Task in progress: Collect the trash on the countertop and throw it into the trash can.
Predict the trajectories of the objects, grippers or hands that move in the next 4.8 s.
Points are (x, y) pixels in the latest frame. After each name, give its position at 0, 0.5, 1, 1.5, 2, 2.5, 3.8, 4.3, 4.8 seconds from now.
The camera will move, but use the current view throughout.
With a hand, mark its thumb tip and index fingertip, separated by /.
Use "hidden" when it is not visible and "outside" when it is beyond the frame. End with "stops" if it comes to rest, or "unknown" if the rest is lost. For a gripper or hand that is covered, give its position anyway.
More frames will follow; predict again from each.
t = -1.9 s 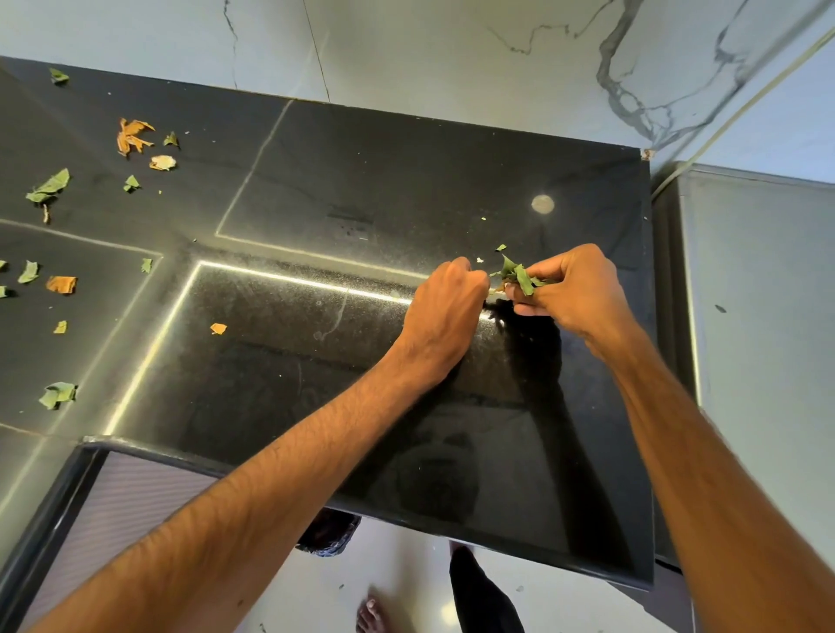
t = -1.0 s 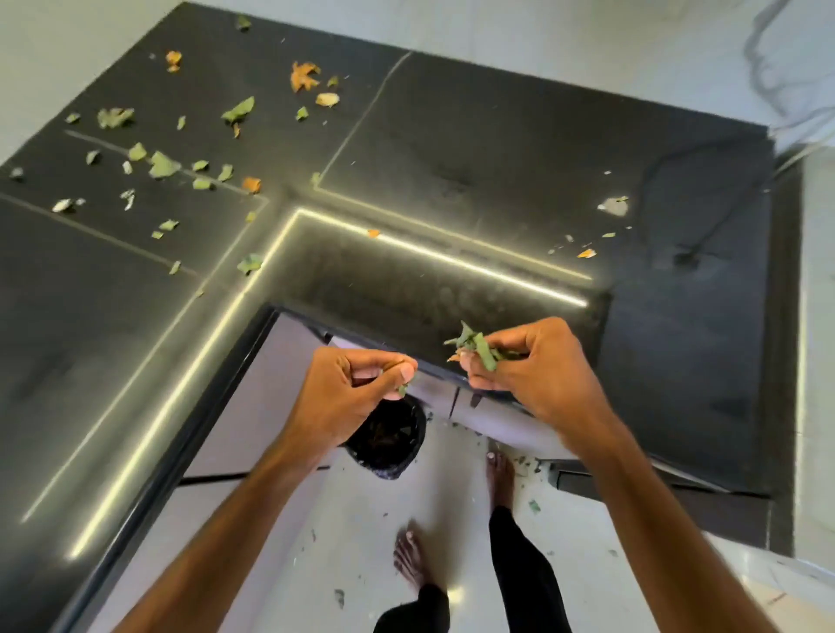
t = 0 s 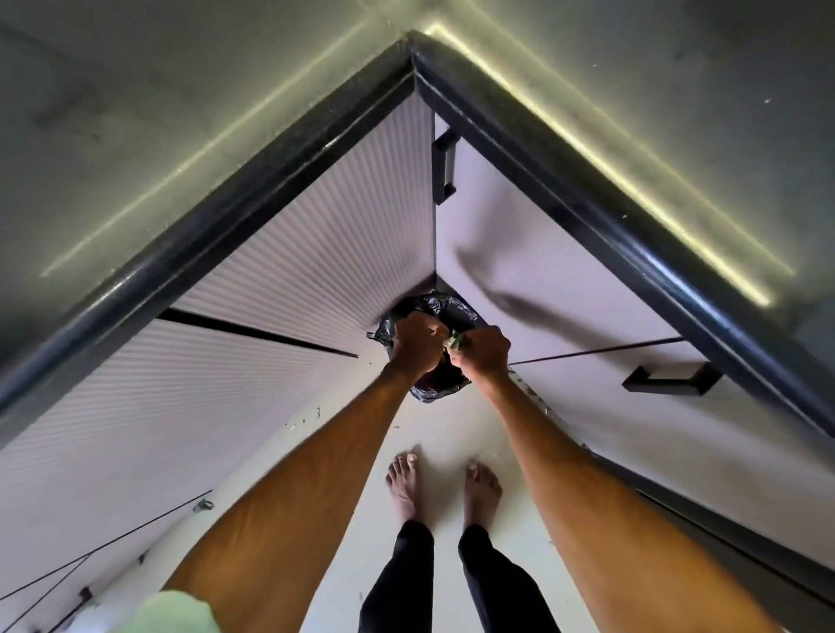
left hand: (443, 337)/(443, 348) (420, 329)/(433, 328) (426, 353)/(445, 329) (582, 249)/(773, 61) (684, 79)/outside outside outside outside outside
right hand: (457, 350)/(458, 356) (465, 349)/(459, 343) (481, 366)/(454, 329) (821, 268)/(754, 113) outside outside outside outside outside

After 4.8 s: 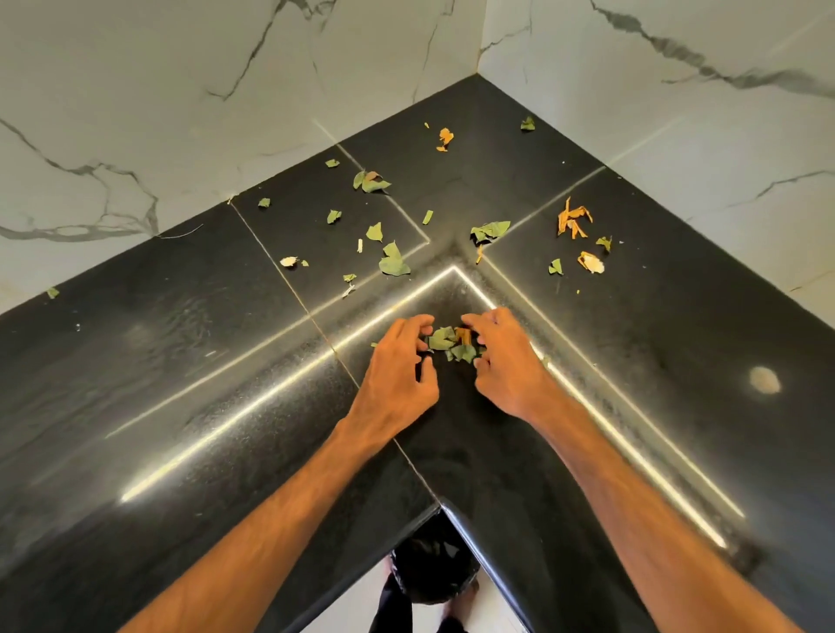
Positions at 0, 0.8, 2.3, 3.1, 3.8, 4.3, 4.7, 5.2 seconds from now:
square orange peel piece: (463, 335) (495, 322) hidden hidden hidden hidden hidden hidden
small heap of green leaf scraps: (451, 345) (479, 324) (474, 325) (529, 335) (520, 330) (489, 420) outside (442, 575)
pinch of green leaf bits: hidden hidden hidden (477, 340) (471, 324) (441, 419) outside hidden
left hand: (427, 362)/(432, 319) (462, 335)/(477, 304) (440, 336)/(446, 310) (473, 329)/(470, 333) (464, 327)/(468, 322) (431, 424)/(435, 413) outside (426, 576)/(422, 588)
right hand: (483, 366)/(467, 316) (560, 315)/(544, 291) (470, 340)/(481, 310) (533, 339)/(526, 329) (519, 335)/(522, 324) (487, 429)/(487, 411) outside (442, 575)/(443, 583)

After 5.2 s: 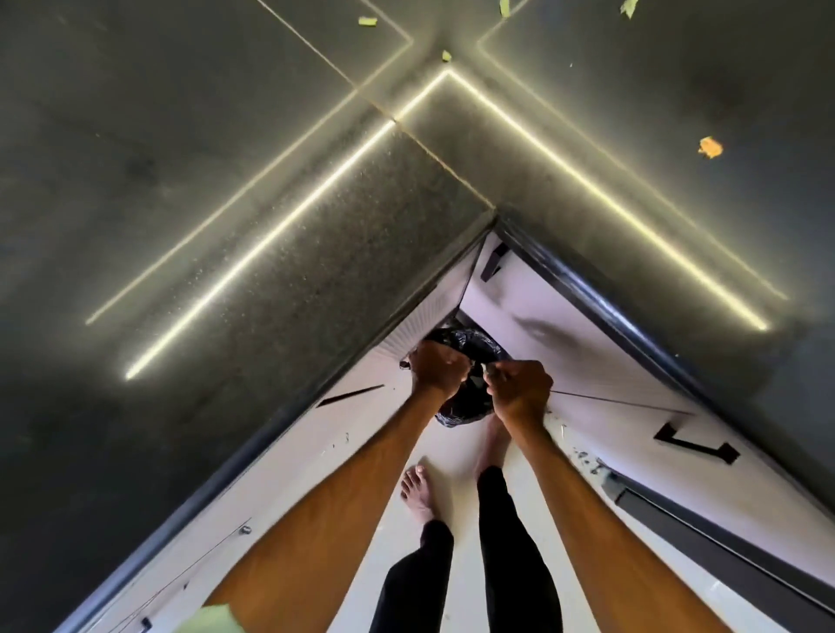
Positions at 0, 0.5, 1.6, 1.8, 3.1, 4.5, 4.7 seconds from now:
left hand: (469, 367)/(466, 380) (454, 372)/(466, 368) outside outside outside outside outside
right hand: (484, 371)/(485, 381) (495, 384)/(488, 368) outside outside outside outside outside

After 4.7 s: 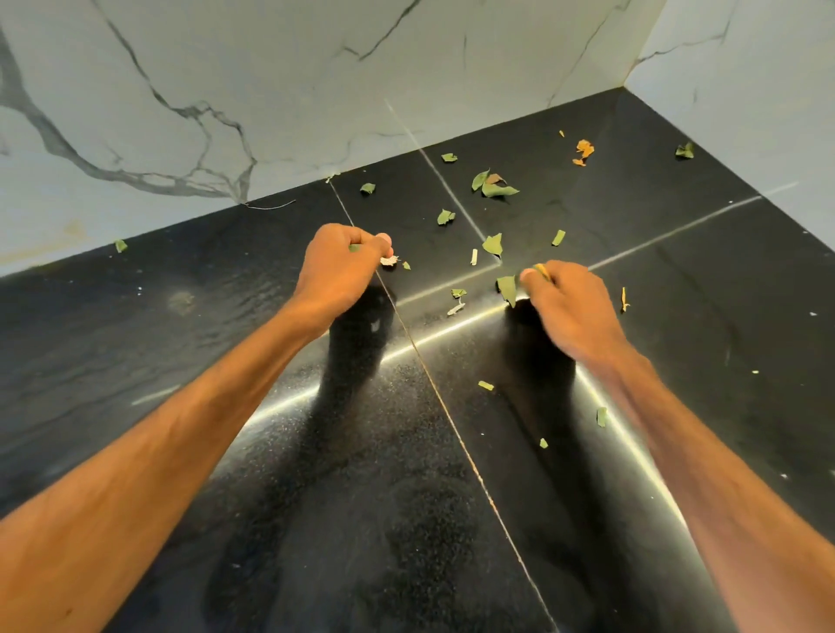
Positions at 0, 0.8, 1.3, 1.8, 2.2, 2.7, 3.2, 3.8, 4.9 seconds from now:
large orange peel: (540, 271) (514, 273) (552, 288) (547, 275) (527, 255) (505, 232) hidden hidden hidden
broad pale green leaf: (508, 288) (498, 281) (529, 271) (537, 258) hidden hidden hidden hidden hidden
small crumpled green leaf: (445, 217) (445, 217) (445, 217) (450, 217) (440, 208) (426, 195) hidden hidden hidden
small green leaf piece: (368, 188) (368, 188) (368, 188) (368, 188) (368, 188) (368, 188) (359, 183) (348, 176) hidden
left hand: (386, 236)/(392, 260) (387, 239)/(384, 261) (421, 228)/(438, 243) (466, 220)/(448, 210) (440, 211)/(430, 220) (432, 180)/(422, 197) (403, 187)/(403, 191) (365, 162)/(354, 191) (373, 170)/(362, 177)
right hand: (529, 274)/(542, 303) (496, 279)/(510, 301) (518, 262)/(521, 268) (522, 232)/(519, 248) (506, 229)/(505, 224) (496, 235)/(503, 258) (526, 178)/(507, 193) (495, 173)/(508, 207) (502, 169)/(483, 194)

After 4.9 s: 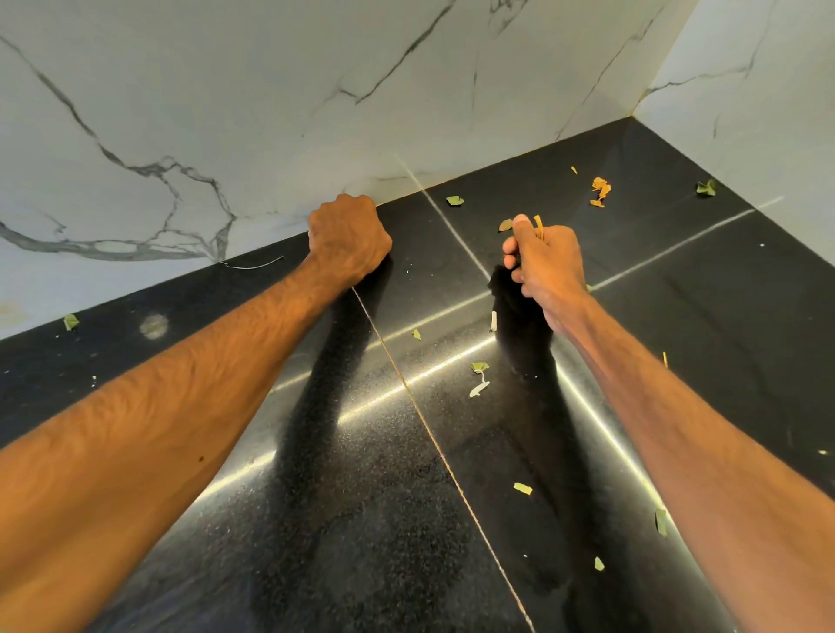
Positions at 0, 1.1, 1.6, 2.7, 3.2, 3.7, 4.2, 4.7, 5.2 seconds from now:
small orange peel: (600, 189) (600, 189) (600, 189) hidden hidden (546, 214) (502, 247) (525, 257) hidden
small green leaf piece: (454, 200) (454, 200) (455, 200) (449, 170) hidden hidden hidden hidden hidden
left hand: (371, 219)/(358, 226) (442, 175)/(433, 207) (474, 206)/(451, 189) (461, 163)/(444, 179) (457, 189)/(438, 196) (414, 195)/(411, 203) (429, 227)/(426, 246) (438, 245)/(410, 252) (435, 262)/(425, 260)
right hand: (521, 219)/(501, 249) (540, 208)/(544, 213) (511, 234)/(525, 242) (586, 172)/(631, 183) (596, 194)/(600, 217) (539, 228)/(521, 224) (498, 255)/(492, 257) (522, 268)/(516, 269) (598, 248)/(612, 270)

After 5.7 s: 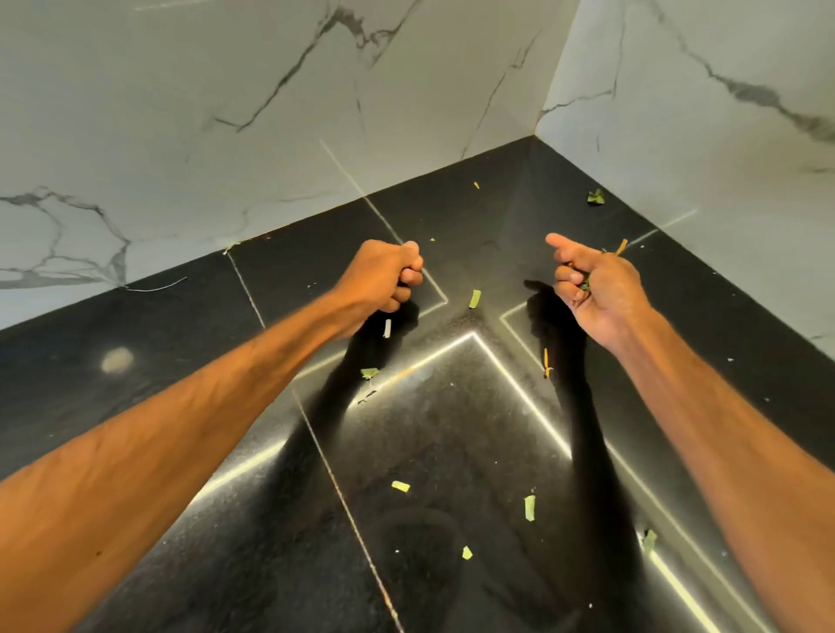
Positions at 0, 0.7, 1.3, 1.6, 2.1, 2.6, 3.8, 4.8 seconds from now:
dark green crumpled leaf: (595, 197) (586, 197) (550, 171) hidden hidden hidden hidden hidden
left hand: (416, 251)/(414, 266) (427, 225)/(417, 251) (433, 221)/(421, 259) (434, 215)/(420, 252) (433, 212)/(422, 249) (399, 252)/(394, 297) outside outside
right hand: (563, 263)/(549, 247) (591, 200)/(615, 195) (551, 183)/(569, 172) (544, 175)/(570, 159) (515, 194)/(527, 205) (467, 276)/(465, 315) outside outside

